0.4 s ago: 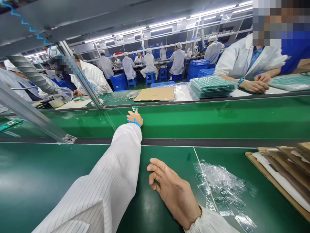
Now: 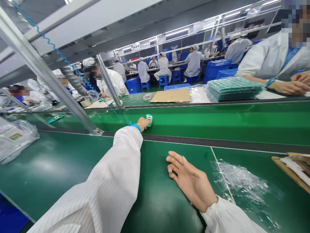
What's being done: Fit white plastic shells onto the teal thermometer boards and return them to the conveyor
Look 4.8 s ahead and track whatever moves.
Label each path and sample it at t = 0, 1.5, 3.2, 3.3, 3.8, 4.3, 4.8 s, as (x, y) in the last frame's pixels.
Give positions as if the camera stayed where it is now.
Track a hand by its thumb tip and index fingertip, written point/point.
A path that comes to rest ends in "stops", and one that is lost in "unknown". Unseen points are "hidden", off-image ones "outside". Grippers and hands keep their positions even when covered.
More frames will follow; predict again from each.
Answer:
teal thermometer board: (149, 120) (164, 159) (163, 151) (162, 152) (160, 155) (158, 158) (164, 153)
white plastic shell: hidden hidden hidden hidden hidden (262, 173) (173, 152)
left hand: (152, 120)/(150, 121) (165, 160)/(165, 153) (171, 157)/(169, 146) unknown
right hand: (183, 155)/(171, 152) (174, 167)/(177, 167) unknown

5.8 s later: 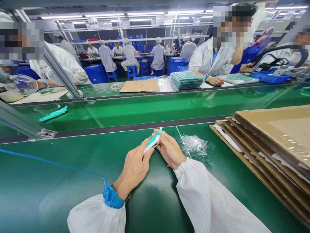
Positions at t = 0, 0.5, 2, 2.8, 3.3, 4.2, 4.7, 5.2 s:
teal thermometer board: (153, 140) (153, 138) (159, 109) (194, 104) stops
white plastic shell: (153, 145) (153, 143) (158, 107) (196, 103) stops
teal thermometer board: (54, 115) (54, 115) (54, 115) (54, 115) (54, 115) (54, 115) (54, 115) (87, 123)
left hand: (150, 148)/(152, 138) (151, 148)/(150, 139) (135, 142)/(135, 139) (143, 150)/(147, 149) (143, 150)/(147, 150) (143, 148)/(145, 147) (106, 120)/(103, 122) unknown
right hand: (162, 130)/(155, 131) (162, 131)/(155, 129) (158, 109)/(158, 105) (141, 155)/(138, 145) (141, 155)/(139, 146) (141, 155)/(140, 146) (144, 155)/(141, 144) (146, 152)/(143, 142)

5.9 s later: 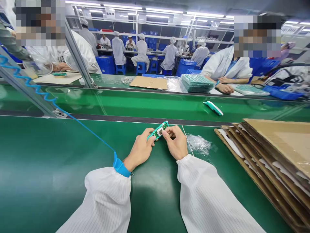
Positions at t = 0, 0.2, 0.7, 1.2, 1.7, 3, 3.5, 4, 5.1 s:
teal thermometer board: (159, 131) (148, 126) (151, 126) (155, 121) (157, 124) (153, 126) (152, 121) (133, 126) (169, 131)
white plastic shell: hidden hidden hidden hidden hidden hidden outside hidden (162, 137)
clear protective film: (160, 131) (152, 138) (191, 140) hidden hidden hidden hidden hidden hidden
left hand: (154, 136)/(155, 132) (147, 130)/(148, 128) (145, 127)/(145, 125) (148, 123)/(147, 122) (153, 127)/(149, 125) (153, 126)/(149, 124) (151, 125)/(149, 124) (148, 126)/(148, 125) (160, 140)/(161, 131)
right hand: (163, 130)/(164, 133) (154, 138)/(156, 142) (196, 145)/(195, 143) outside (217, 128)/(214, 121) (259, 103)/(254, 99) outside unknown

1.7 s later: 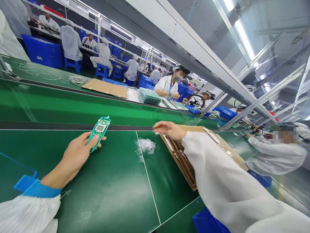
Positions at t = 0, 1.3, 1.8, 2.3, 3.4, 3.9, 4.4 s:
teal thermometer board: (99, 131) (98, 132) (96, 130) (97, 132) (115, 141) (111, 142) (109, 142)
white plastic shell: hidden hidden (207, 132) hidden (113, 144) (109, 140) (107, 141)
left hand: (103, 135)/(101, 134) (103, 134)/(101, 133) (101, 133)/(101, 133) (98, 134)/(99, 134) (112, 148)/(114, 139) (110, 145)/(111, 145) (111, 144)/(108, 153)
right hand: (158, 133)/(156, 128) (178, 116)/(176, 113) (204, 125)/(205, 125) unknown

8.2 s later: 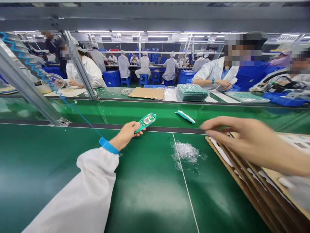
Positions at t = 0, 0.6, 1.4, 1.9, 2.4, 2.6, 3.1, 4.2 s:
teal thermometer board: (146, 122) (134, 138) (127, 133) (137, 133) (138, 133) (139, 133) (140, 134) (144, 139)
white plastic shell: hidden hidden (247, 135) (147, 141) (147, 143) (148, 143) (149, 143) (149, 141)
clear protective film: (147, 120) (146, 145) hidden hidden hidden hidden hidden hidden
left hand: (141, 123)/(142, 127) (138, 139)/(140, 144) (141, 138)/(140, 138) (135, 132)/(140, 139) (135, 131)/(139, 138) (136, 131)/(140, 138) (134, 131)/(141, 137) (146, 142)/(145, 135)
right hand: (208, 131)/(206, 129) (153, 144)/(154, 147) (237, 134)/(249, 142) (148, 133)/(151, 134) (150, 137)/(155, 133) (150, 138)/(154, 134) (149, 138)/(153, 140) (148, 140)/(152, 133)

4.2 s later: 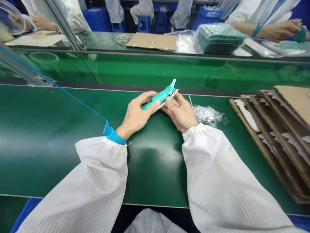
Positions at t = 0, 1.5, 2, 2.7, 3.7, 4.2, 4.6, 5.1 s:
teal thermometer board: (160, 97) (170, 98) (171, 99) (165, 99) (165, 104) (161, 105) (159, 110) (159, 110)
white plastic shell: (165, 101) (169, 102) (172, 103) (166, 104) (163, 103) (159, 103) (157, 108) (157, 107)
left hand: (161, 102)/(158, 95) (162, 107)/(162, 97) (163, 109)/(163, 100) (162, 106)/(160, 101) (158, 101)/(160, 109) (165, 111)/(158, 117) (160, 95)/(162, 115) (154, 98)/(162, 112)
right hand: (167, 99)/(167, 91) (186, 85)/(176, 88) (187, 85)/(176, 90) (174, 91)/(167, 89) (175, 90)/(164, 91) (170, 93)/(158, 97) (176, 89)/(161, 93) (178, 88)/(162, 93)

